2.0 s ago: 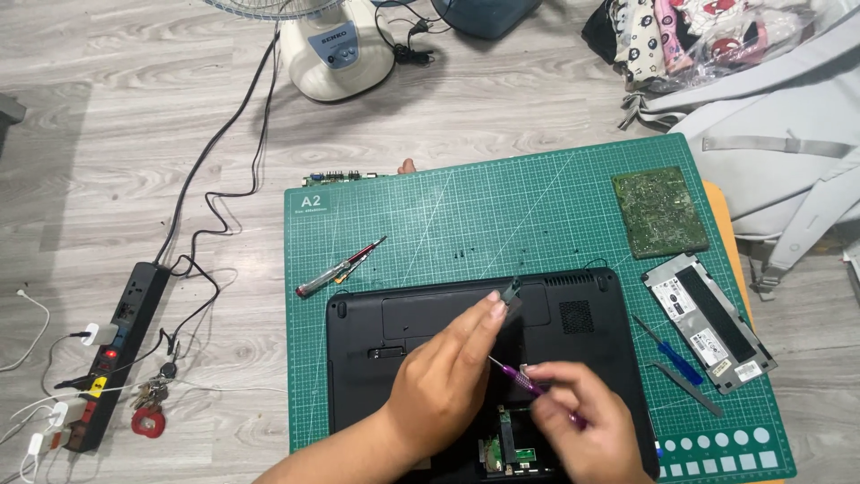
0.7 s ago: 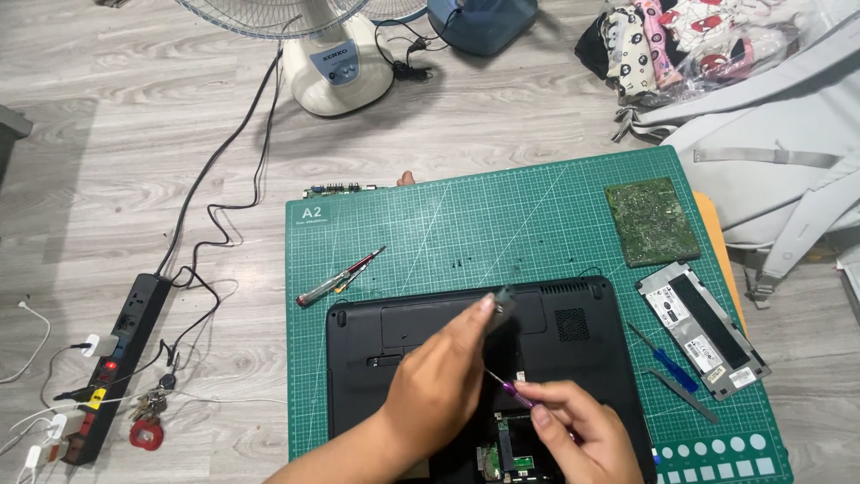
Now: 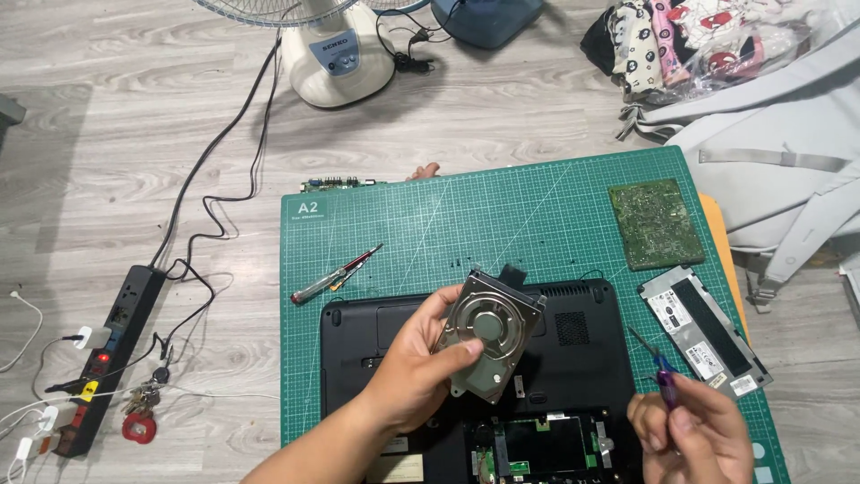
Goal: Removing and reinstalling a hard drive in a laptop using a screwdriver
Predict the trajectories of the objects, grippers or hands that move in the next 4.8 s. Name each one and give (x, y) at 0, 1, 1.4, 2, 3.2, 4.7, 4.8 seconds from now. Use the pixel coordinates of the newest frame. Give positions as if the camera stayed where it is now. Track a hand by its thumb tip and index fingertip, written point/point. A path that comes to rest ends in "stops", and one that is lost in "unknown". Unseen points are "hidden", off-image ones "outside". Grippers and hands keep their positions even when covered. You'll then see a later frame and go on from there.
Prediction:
silver hard drive in metal caddy: (488, 336) (499, 351) (508, 368) (496, 354) (492, 334) stops
purple precision screwdriver: (668, 387) (670, 333) (623, 315) (617, 322) hidden hidden (644, 350)
left hand: (476, 349)/(480, 292) (483, 374)/(487, 309) (497, 384)/(511, 322) (461, 391)/(500, 305) (381, 364)/(379, 340) (376, 356)/(375, 347) (398, 362)/(402, 354)
right hand: (677, 421)/(675, 381) (675, 353)/(682, 326) (630, 331)/(625, 304) (620, 340)/(618, 311) unknown

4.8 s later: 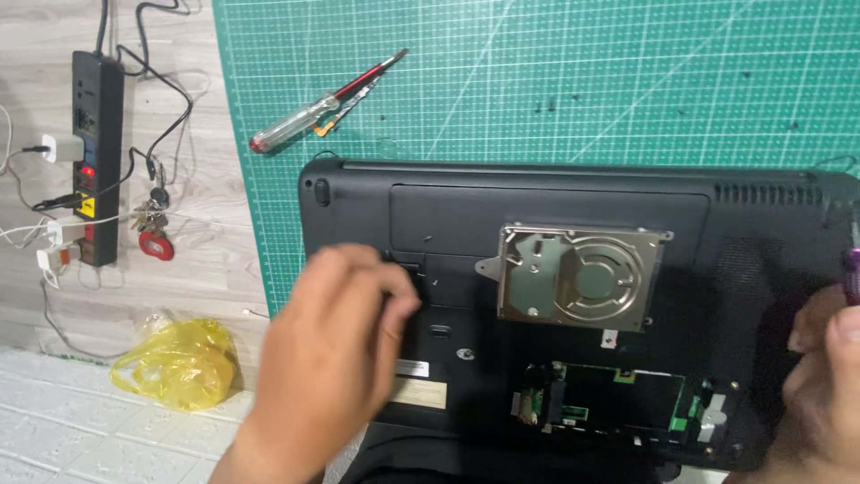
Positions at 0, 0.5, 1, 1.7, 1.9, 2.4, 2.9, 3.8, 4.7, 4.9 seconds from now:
purple precision screwdriver: (853, 285) (806, 287) (808, 287) (721, 469) (696, 434) (696, 418) (695, 412) (695, 412) (691, 424) (691, 423)
left hand: (401, 301)/(405, 296) (558, 324)/(561, 309) (555, 321)/(562, 313) (546, 336)/(562, 268) (549, 342)/(561, 259) (547, 336)/(553, 276) (544, 333)/(552, 275) (538, 349)/(547, 300) (542, 339)/(547, 291) (536, 338)/(555, 311)
right hand: (844, 323)/(822, 332) (791, 321)/(830, 272) (799, 317)/(832, 277) outside (688, 457)/(691, 440) (702, 405)/(773, 439) (690, 386)/(772, 421) (694, 362)/(768, 408) (697, 447)/(745, 441) (692, 434)/(764, 441)

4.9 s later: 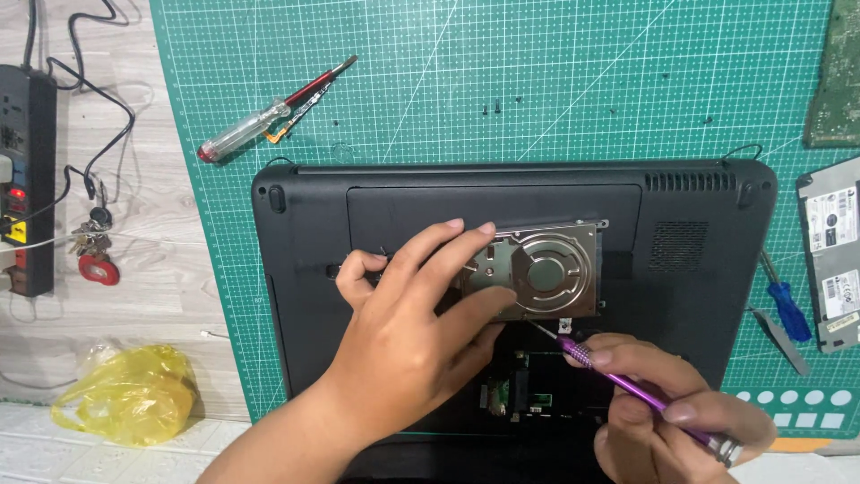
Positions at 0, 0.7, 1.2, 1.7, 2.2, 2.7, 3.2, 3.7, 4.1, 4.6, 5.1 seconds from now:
purple precision screwdriver: (632, 387) (633, 388) (635, 386) (631, 386) (628, 389) (613, 400) (570, 390) (606, 386) (630, 378) (622, 404) (578, 435)
left hand: (493, 325)/(507, 298) (499, 320)/(506, 299) (495, 319)/(508, 291) (499, 320)/(507, 295) (498, 319)/(507, 298) (494, 314)/(503, 296) (497, 353)/(509, 320) (507, 342)/(546, 323) (485, 297)/(538, 231) (486, 345)/(547, 248) (563, 433)/(568, 427)
right hand: (632, 397)/(690, 396) (619, 404)/(683, 392) (643, 426)/(673, 397) (611, 406)/(672, 394) (625, 406)/(679, 394) (594, 422)/(627, 409) (513, 389)/(570, 377) (552, 349)/(579, 359) (570, 355)/(624, 355) (546, 376)/(573, 367) (528, 381)/(545, 349)

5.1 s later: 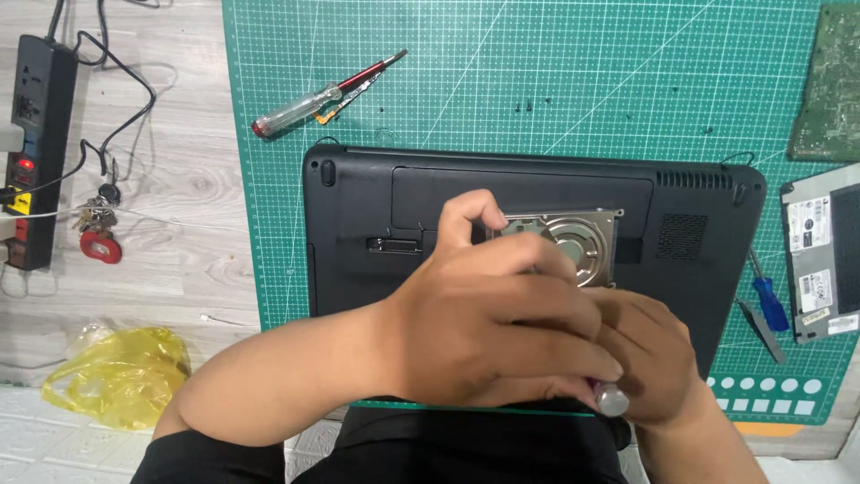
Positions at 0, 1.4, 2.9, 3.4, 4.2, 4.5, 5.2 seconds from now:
purple precision screwdriver: (601, 390) (582, 337) (571, 333) (582, 318) (624, 334) (442, 305) (385, 274)
left hand: (599, 373)/(605, 365) (583, 366)/(584, 352) (578, 350)/(584, 346) (563, 411)/(581, 341) (155, 157)/(288, 200) (102, 134)/(221, 169) (161, 105)/(253, 135)
right hand: (546, 355)/(560, 327) (569, 326)/(574, 315) (557, 332)/(565, 331) (570, 339)/(564, 332) (574, 339)/(596, 326) (466, 309)/(440, 280) (405, 272)/(389, 251)

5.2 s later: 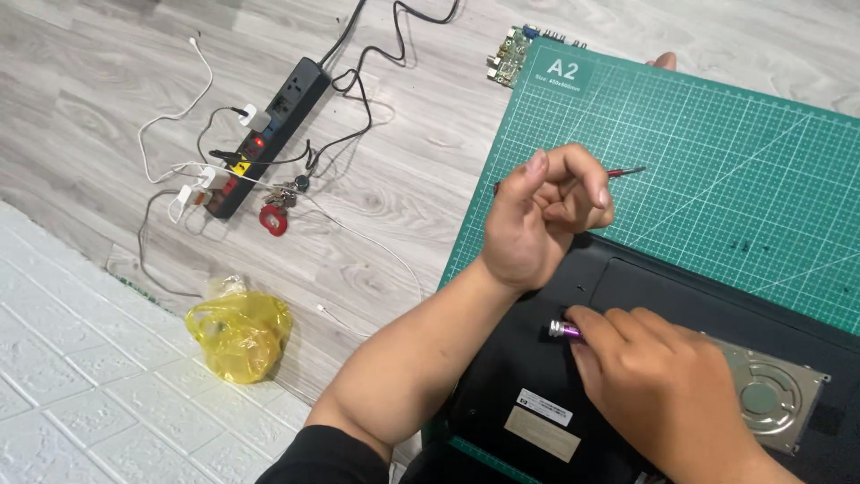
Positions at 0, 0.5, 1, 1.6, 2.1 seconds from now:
purple precision screwdriver: (570, 331) (557, 325) (638, 403) outside (638, 417)
left hand: (541, 155)/(597, 198) (553, 180)/(600, 210) (575, 198)/(614, 227) (603, 206)/(626, 232) (619, 204)/(629, 232)
right hand: (588, 337)/(583, 313) (589, 331)/(584, 312) (664, 405)/(652, 379) (687, 478)/(701, 440) (654, 403)/(650, 381)

